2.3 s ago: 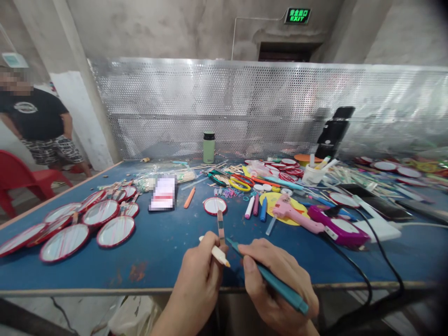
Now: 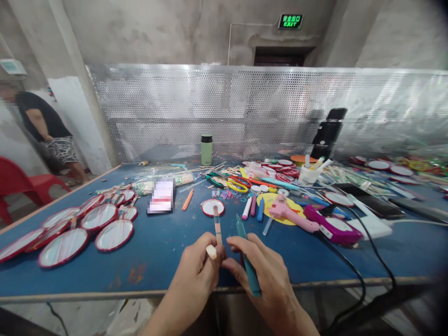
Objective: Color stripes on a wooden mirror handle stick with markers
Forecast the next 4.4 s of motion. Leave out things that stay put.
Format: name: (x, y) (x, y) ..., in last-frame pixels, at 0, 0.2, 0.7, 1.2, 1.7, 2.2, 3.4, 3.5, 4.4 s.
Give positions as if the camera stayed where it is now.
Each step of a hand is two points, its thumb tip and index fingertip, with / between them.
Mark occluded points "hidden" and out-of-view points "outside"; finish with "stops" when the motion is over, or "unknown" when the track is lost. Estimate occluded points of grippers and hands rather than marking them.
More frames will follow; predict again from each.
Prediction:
teal marker: (249, 261) (248, 260) (272, 256) (265, 265) (258, 267) (257, 266) (263, 266) (263, 268) (257, 269)
left hand: (226, 244)/(220, 265) (225, 243)/(219, 265) (223, 244)/(216, 265) (221, 248)/(217, 267) (220, 251)/(218, 267) (220, 251)/(218, 267) (223, 249)/(218, 267) (222, 249)/(218, 268) (220, 252)/(218, 268)
right hand: (228, 259)/(228, 242) (229, 259)/(228, 242) (253, 243)/(245, 233) (243, 247)/(236, 248) (238, 251)/(231, 250) (237, 250)/(230, 249) (243, 248)/(237, 247) (243, 248)/(236, 248) (238, 251)/(231, 250)

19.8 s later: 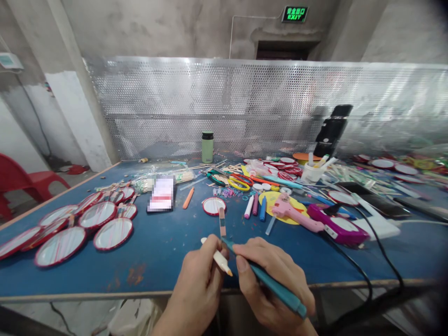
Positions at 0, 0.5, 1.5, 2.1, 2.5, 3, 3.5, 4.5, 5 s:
teal marker: (265, 277) (266, 279) (277, 265) (279, 271) (271, 271) (268, 270) stops
left hand: (224, 254)/(222, 271) (224, 255)/(221, 271) (223, 249)/(218, 267) (226, 245)/(218, 268) (227, 247)/(218, 270) stops
right hand: (244, 257)/(237, 257) (246, 257)/(236, 257) (254, 248)/(248, 247) (257, 253)/(246, 252) (252, 252)/(243, 255) (250, 254)/(241, 255) (250, 251)/(242, 250) (250, 253)/(241, 255) (249, 253)/(240, 254)

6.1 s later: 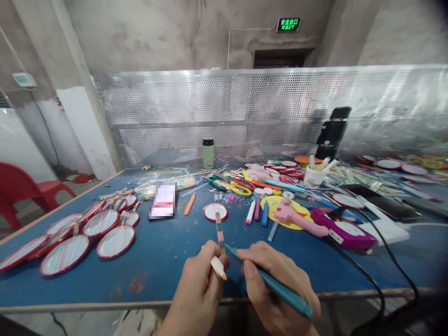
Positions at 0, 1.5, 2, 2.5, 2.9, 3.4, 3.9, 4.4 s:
right hand: (253, 257)/(242, 258) (247, 266)/(235, 266) (250, 263)/(239, 264) (249, 263)/(237, 264) (249, 264)/(237, 265) (251, 263)/(239, 265) stops

